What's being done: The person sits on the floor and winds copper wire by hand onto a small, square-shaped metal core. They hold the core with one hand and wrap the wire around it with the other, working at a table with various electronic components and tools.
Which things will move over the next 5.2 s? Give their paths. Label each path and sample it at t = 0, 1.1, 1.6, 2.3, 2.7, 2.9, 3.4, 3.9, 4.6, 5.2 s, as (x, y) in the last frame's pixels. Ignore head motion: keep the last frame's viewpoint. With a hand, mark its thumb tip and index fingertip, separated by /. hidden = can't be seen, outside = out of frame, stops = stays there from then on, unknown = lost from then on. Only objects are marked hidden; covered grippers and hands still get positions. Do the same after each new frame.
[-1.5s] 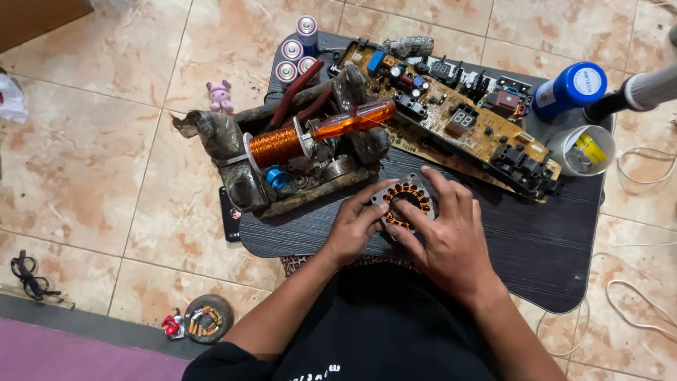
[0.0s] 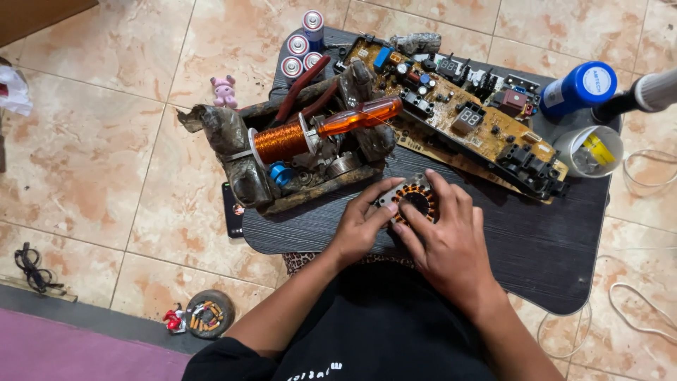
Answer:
square metal stator core with copper windings: (409, 204) (415, 207) (419, 206) (420, 208) (420, 206) (419, 205) (422, 204) (423, 205) (415, 209) (416, 215)
left hand: (396, 204)/(402, 176) (399, 202)/(405, 176) (401, 205)/(408, 178) (404, 203)/(408, 180) (405, 205)/(409, 180) (404, 206)/(409, 181) (410, 206)/(412, 179) (408, 209)/(409, 182) (405, 205)/(408, 179) (418, 213)/(418, 191)
right hand: (397, 227)/(402, 208) (408, 195)/(428, 207) (417, 193)/(427, 205) (418, 201)/(429, 203) (421, 200)/(423, 199) (417, 200)/(418, 198) (418, 200)/(419, 197) (421, 198)/(418, 198) (415, 190)/(418, 190) (413, 197)/(410, 181)

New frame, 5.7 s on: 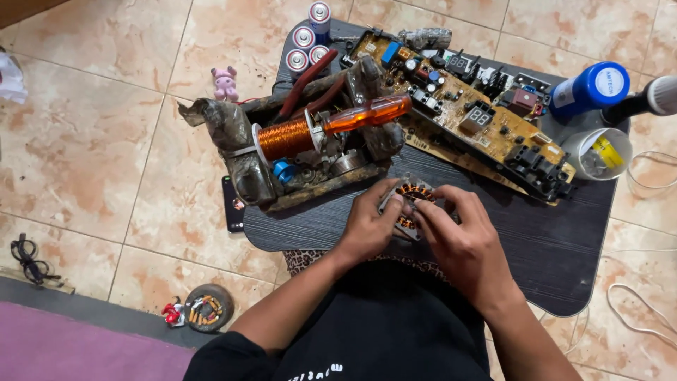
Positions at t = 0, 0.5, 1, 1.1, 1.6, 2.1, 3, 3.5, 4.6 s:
left hand: (396, 192)/(406, 178) (400, 197)/(405, 177) (394, 194)/(400, 175) (395, 195)/(402, 176) (396, 193)/(404, 172) (400, 199)/(407, 176) (402, 199)/(405, 175) (406, 202)/(407, 180) (409, 197)/(413, 180)
right hand: (420, 212)/(418, 203) (399, 214)/(410, 198) (398, 214)/(405, 200) (400, 213)/(406, 201) (397, 215)/(407, 200) (409, 215)/(414, 205) (416, 211)/(418, 206) (413, 206)/(420, 205) (434, 206)/(444, 208)

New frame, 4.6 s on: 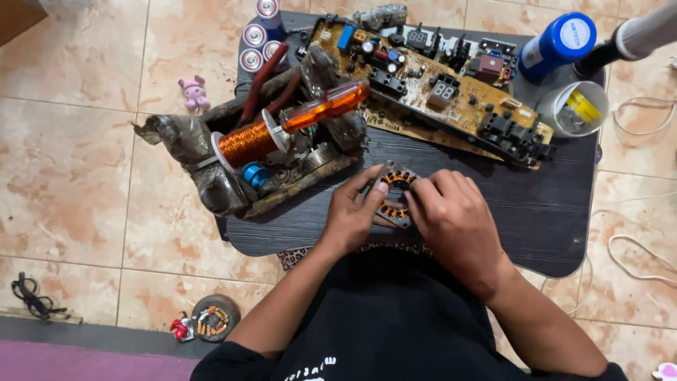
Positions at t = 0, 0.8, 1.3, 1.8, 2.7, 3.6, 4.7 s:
right hand: (409, 191)/(419, 191) (387, 203)/(393, 185) (385, 200)/(396, 190) (387, 204)/(397, 191) (413, 192)/(421, 190) (406, 185)/(412, 185) (396, 186)/(395, 184)

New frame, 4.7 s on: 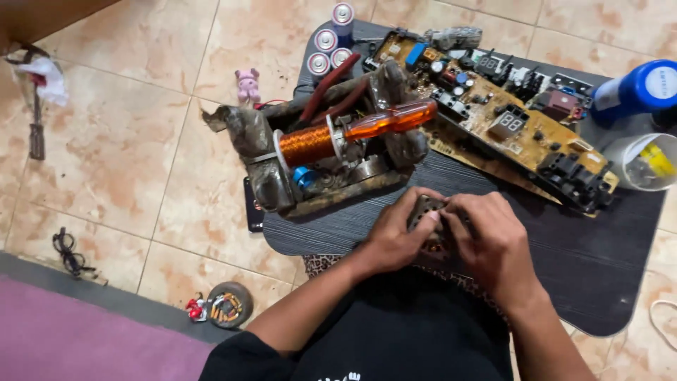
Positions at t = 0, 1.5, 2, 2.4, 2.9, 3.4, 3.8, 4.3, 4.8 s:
square metal stator core with copper windings: (438, 226) (432, 215) (434, 214) (432, 213) (438, 216) (437, 216) (443, 215) (442, 217) (430, 222)
left hand: (433, 213)/(440, 193) (415, 201)/(431, 185) (421, 203)/(438, 188) (413, 195)/(427, 182) (420, 196)/(438, 180) (423, 196)/(427, 181) (430, 197)/(433, 184) (433, 198)/(432, 186) (423, 201)/(424, 190)
right hand: (446, 210)/(446, 208) (421, 227)/(431, 208) (427, 223)/(431, 206) (415, 227)/(426, 209) (414, 231)/(436, 211) (421, 229)/(442, 211) (427, 229)/(440, 221) (456, 221)/(458, 214) (439, 217)/(438, 211)

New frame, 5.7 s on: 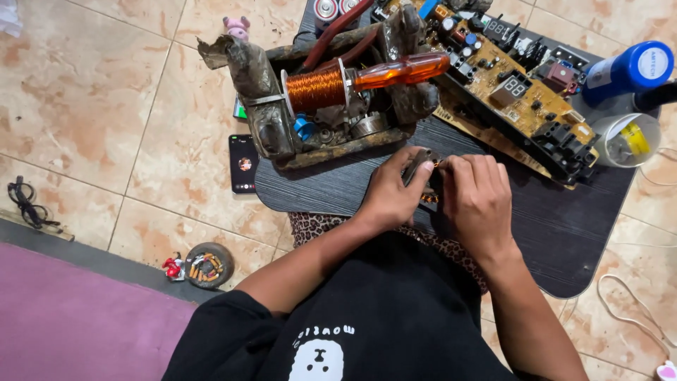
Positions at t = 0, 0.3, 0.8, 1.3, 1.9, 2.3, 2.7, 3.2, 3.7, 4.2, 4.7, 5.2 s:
square metal stator core with copper windings: (431, 182) (434, 182) (437, 201) (434, 197) (451, 182) (442, 203) (435, 199) (424, 196) (421, 187) (423, 183) stops
left hand: (429, 160)/(427, 151) (428, 161)/(429, 152) (431, 186)/(434, 159) (422, 186)/(435, 168) (422, 190)/(436, 186) (440, 206)/(450, 158) (434, 199)/(442, 166) (422, 183)/(429, 173) (413, 172)/(418, 162) (411, 172)/(418, 161) (409, 172)/(418, 153) (405, 171)/(415, 149)
right hand: (444, 166)/(446, 165) (455, 169)/(455, 167) (455, 183)/(451, 170) (446, 191)/(449, 168) (467, 167)/(481, 152) (456, 199)/(460, 171) (444, 186)/(445, 168) (429, 178)/(428, 160) (443, 190)/(429, 180) (410, 204)/(419, 174) (420, 196)/(425, 177) (408, 208)/(424, 180)

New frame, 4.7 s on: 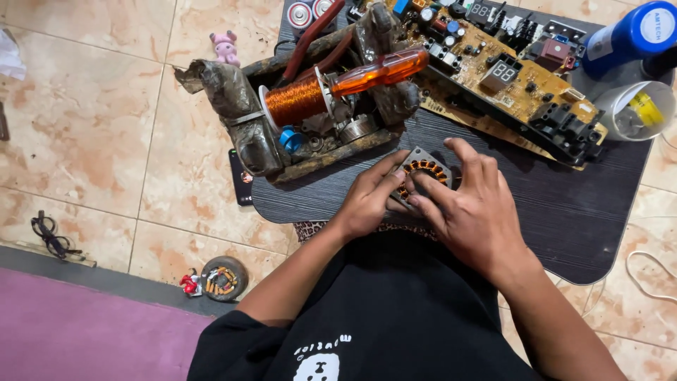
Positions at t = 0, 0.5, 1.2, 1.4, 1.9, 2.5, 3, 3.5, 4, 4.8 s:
square metal stator core with copper windings: (423, 181) (424, 182) (440, 165) (455, 152) (444, 147) (454, 197) (408, 188) (411, 184) (415, 182) (417, 187)
left hand: (403, 172)/(411, 151) (399, 171)/(408, 147) (567, 266)/(567, 210) (604, 283)/(579, 230) outside/(662, 292) (391, 211)/(390, 228) (387, 174)/(400, 157) (395, 174)/(409, 160) (398, 171)/(406, 160) (396, 180)/(407, 170)
right hand: (415, 197)/(419, 176) (406, 208)/(419, 179) (446, 174)/(461, 134) (453, 180)/(462, 149) (441, 178)/(448, 142) (440, 223)/(457, 199) (388, 227)/(399, 182) (393, 212)/(403, 176) (399, 208)/(411, 175) (420, 176)/(434, 178)

